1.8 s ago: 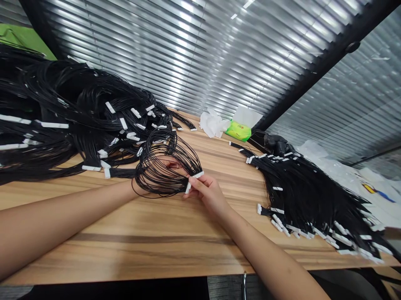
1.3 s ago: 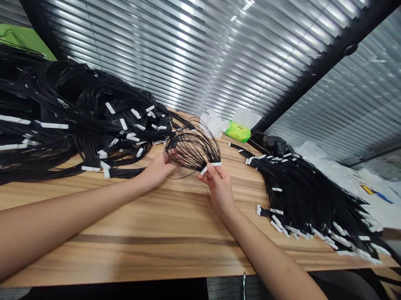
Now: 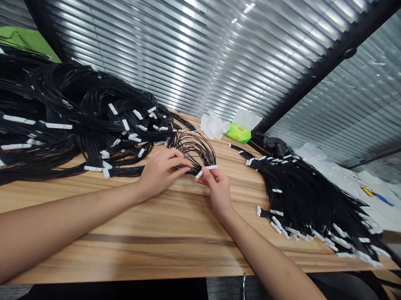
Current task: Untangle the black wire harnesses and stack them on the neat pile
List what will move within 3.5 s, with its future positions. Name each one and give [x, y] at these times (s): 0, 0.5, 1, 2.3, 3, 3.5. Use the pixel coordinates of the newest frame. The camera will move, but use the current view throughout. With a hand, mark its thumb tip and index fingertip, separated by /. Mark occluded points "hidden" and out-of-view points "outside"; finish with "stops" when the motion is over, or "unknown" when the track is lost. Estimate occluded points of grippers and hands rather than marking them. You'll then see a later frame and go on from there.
black wire harness with white connectors: [194, 152] [194, 153] [198, 151] [192, 154] [193, 155] [203, 148]
left hand: [189, 167]/[191, 165] [192, 176]/[181, 178] [183, 160]/[182, 163] [189, 170]/[188, 169] [192, 178]/[184, 176] [183, 158]/[182, 162]
right hand: [203, 167]/[199, 170] [205, 165]/[202, 170] [209, 164]/[205, 168] [201, 170]/[197, 174] [206, 165]/[205, 167] [219, 161]/[219, 164]

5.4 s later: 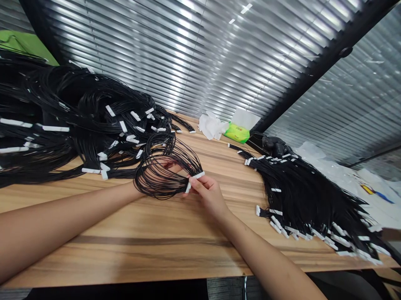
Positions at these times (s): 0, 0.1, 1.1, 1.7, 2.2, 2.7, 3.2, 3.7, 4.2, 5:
black wire harness with white connectors: [169, 169] [172, 167] [184, 159] [167, 169] [165, 170] [167, 170] [191, 151] [192, 154] [191, 154] [190, 156]
left hand: [184, 161]/[188, 159] [184, 160]/[188, 159] [184, 161]/[191, 159] [180, 157]/[183, 154] [187, 173]/[186, 175] [188, 173]/[187, 177] [190, 169]/[194, 155] [188, 172]/[191, 169] [188, 174]/[192, 171] [187, 174]/[190, 172]
right hand: [191, 178]/[185, 180] [193, 177]/[187, 178] [201, 172]/[196, 171] [187, 183]/[181, 183] [186, 184]/[181, 191] [187, 184]/[182, 191] [206, 168]/[201, 169] [203, 168]/[200, 169] [200, 169]/[197, 170] [197, 170]/[194, 171]

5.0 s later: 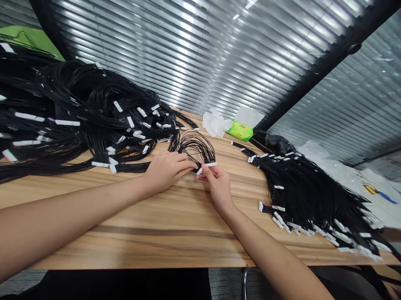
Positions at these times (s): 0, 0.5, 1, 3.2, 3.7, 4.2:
black wire harness with white connectors: [195, 152] [195, 152] [191, 151] [169, 173] [170, 170] [171, 168]
left hand: [193, 169]/[195, 167] [192, 168]/[197, 167] [193, 169]/[191, 168] [187, 185]/[195, 171] [193, 165]/[194, 168] unknown
right hand: [203, 165]/[199, 167] [204, 165]/[200, 167] [200, 167]/[196, 169] [193, 179]/[187, 182] [193, 176]/[187, 182] [194, 175]/[188, 178]

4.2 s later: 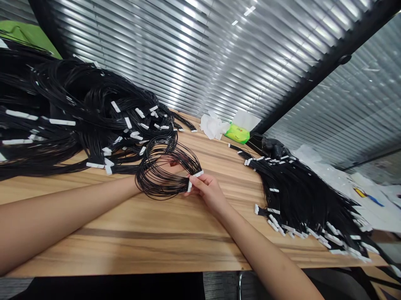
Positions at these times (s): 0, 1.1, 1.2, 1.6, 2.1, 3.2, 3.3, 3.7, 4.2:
black wire harness with white connectors: [169, 170] [172, 166] [176, 164] [203, 147] [195, 152] [191, 153] [191, 153] [198, 151] [200, 148]
right hand: [191, 177]/[185, 181] [193, 174]/[188, 175] [196, 172]/[191, 173] [215, 162]/[212, 164] [206, 169]/[200, 167] [198, 171]/[194, 171] [198, 170]/[194, 171] [212, 162]/[211, 164] [211, 162]/[213, 165]

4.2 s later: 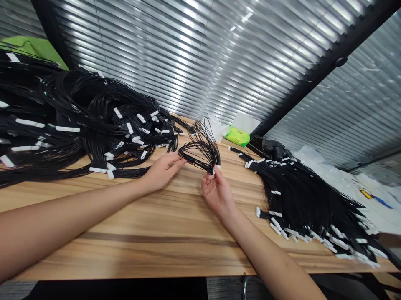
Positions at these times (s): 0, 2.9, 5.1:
black wire harness with white connectors: [200, 152] [165, 184] [187, 162]
left hand: [186, 161]/[191, 164] [187, 184]/[189, 183] unknown
right hand: [212, 165]/[214, 168] [192, 185]/[186, 191] [207, 171]/[202, 171]

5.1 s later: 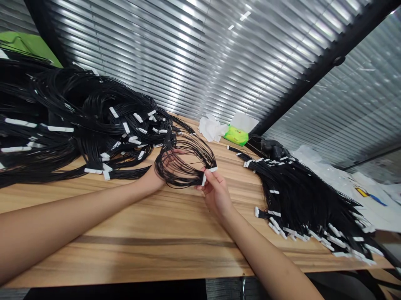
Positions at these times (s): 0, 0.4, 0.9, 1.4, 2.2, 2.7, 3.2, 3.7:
black wire harness with white connectors: [185, 163] [194, 155] [194, 157] [194, 156] [193, 157] [191, 158] [190, 159] [193, 155]
right hand: [205, 172]/[200, 172] [210, 169]/[205, 168] [206, 170]/[201, 170] [203, 170]/[199, 170] [202, 171]/[197, 170] [201, 171]/[196, 170] [198, 173]/[192, 171] [208, 165]/[210, 165]

